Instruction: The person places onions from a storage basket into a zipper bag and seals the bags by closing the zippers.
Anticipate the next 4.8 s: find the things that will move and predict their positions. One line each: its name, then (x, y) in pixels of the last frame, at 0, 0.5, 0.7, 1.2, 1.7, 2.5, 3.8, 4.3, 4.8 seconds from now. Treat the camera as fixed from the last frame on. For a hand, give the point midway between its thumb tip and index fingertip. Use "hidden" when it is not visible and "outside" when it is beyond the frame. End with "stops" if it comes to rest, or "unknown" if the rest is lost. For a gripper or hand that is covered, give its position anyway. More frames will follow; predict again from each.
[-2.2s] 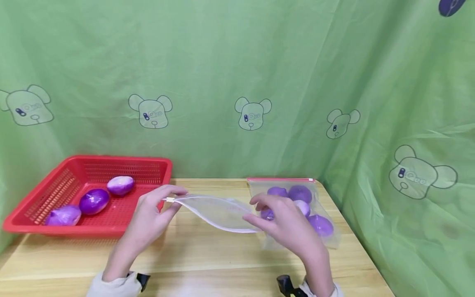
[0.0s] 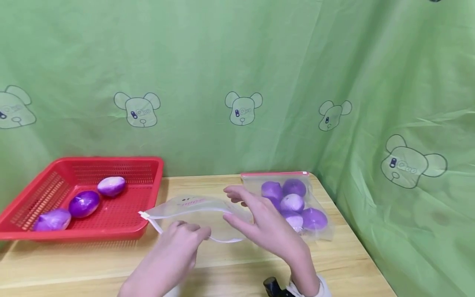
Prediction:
clear zipper bag with white zipper: (197, 216) (204, 207) (215, 204) (200, 202) (209, 207) (208, 206) (206, 192) (204, 195) (209, 199)
left hand: (209, 241) (205, 211) (179, 191) (166, 189) (183, 199) (178, 200) (193, 193) (173, 189) (184, 195)
right hand: (236, 203) (253, 213) (259, 204) (254, 207) (248, 204) (249, 203) (237, 211) (230, 216) (227, 200)

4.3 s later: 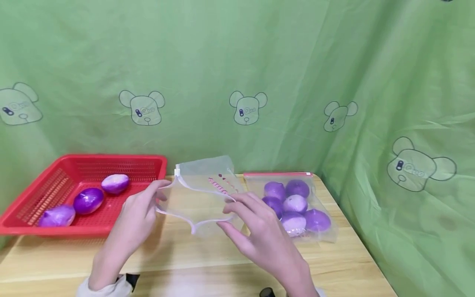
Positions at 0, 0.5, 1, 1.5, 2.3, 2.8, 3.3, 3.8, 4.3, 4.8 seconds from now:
clear zipper bag with white zipper: (208, 195) (212, 199) (215, 201) (215, 201) (210, 199) (216, 197) stops
light purple onion: (58, 217) (58, 217) (58, 217) (58, 217) (58, 217) (70, 210) (80, 203) (78, 198) (84, 191) (102, 184)
left hand: (177, 188) (188, 194) (170, 183) (137, 191) (102, 202) (87, 210) (87, 204) (86, 196) (93, 188) (112, 180)
right hand: (234, 216) (231, 200) (231, 199) (229, 197) (221, 190) (227, 186) (230, 184) stops

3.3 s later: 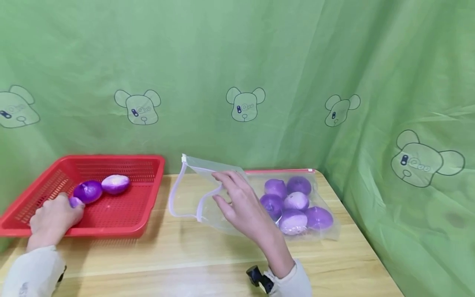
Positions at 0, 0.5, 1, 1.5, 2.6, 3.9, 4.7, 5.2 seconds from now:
clear zipper bag with white zipper: (213, 196) (214, 197) (214, 197) (215, 197) (216, 198) (216, 201) (218, 205) (219, 206)
light purple onion: (73, 205) (70, 200) (74, 193) (87, 187) (121, 184) (169, 203) hidden hidden
left hand: (86, 205) (85, 197) (90, 190) (108, 181) (145, 180) (189, 200) (188, 203) (179, 198)

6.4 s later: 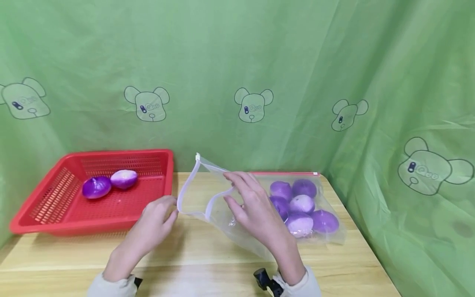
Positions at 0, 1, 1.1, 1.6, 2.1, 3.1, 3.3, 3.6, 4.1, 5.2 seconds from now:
glossy deep purple onion: (96, 187) (96, 187) (96, 187) (100, 184) (94, 192) (98, 196) (103, 192) (118, 187) (136, 183) (164, 179)
left hand: (191, 206) (144, 179) (142, 178) (120, 187) (115, 189) (123, 190) (128, 182) (141, 179) (155, 181) (181, 175)

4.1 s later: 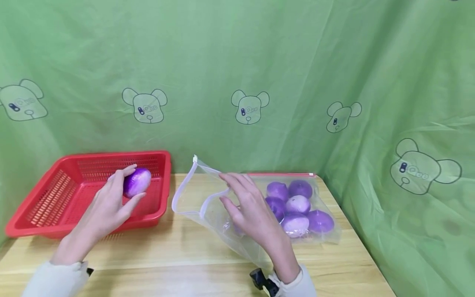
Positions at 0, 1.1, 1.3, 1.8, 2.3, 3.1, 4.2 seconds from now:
glossy deep purple onion: (136, 182) (166, 180) (171, 184) (179, 188) (179, 195) (221, 223) (230, 229)
left hand: (153, 182) (179, 176) (183, 179) (193, 186) (199, 191) (198, 194) (182, 187)

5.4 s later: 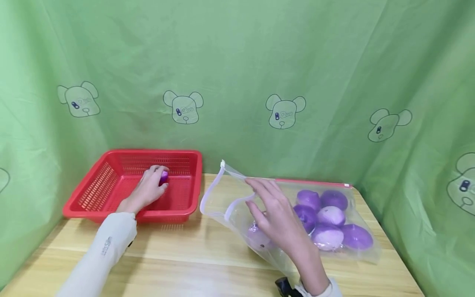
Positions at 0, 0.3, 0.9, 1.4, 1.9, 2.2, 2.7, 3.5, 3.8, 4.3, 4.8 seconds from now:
glossy deep purple onion: (259, 238) (259, 238) (262, 238) (262, 239) (264, 239) (263, 239) (263, 239) (263, 238) (264, 240) (267, 242) (269, 245)
purple onion with white top: (161, 176) (158, 174) (151, 182) (164, 178) (182, 175) (186, 175) (196, 180) (217, 189) (223, 196) (254, 216) (261, 216)
left hand: (181, 176) (173, 175) (165, 182) (178, 176) (193, 174) (197, 174) (207, 181) (230, 192) (235, 199) (233, 200) (223, 193)

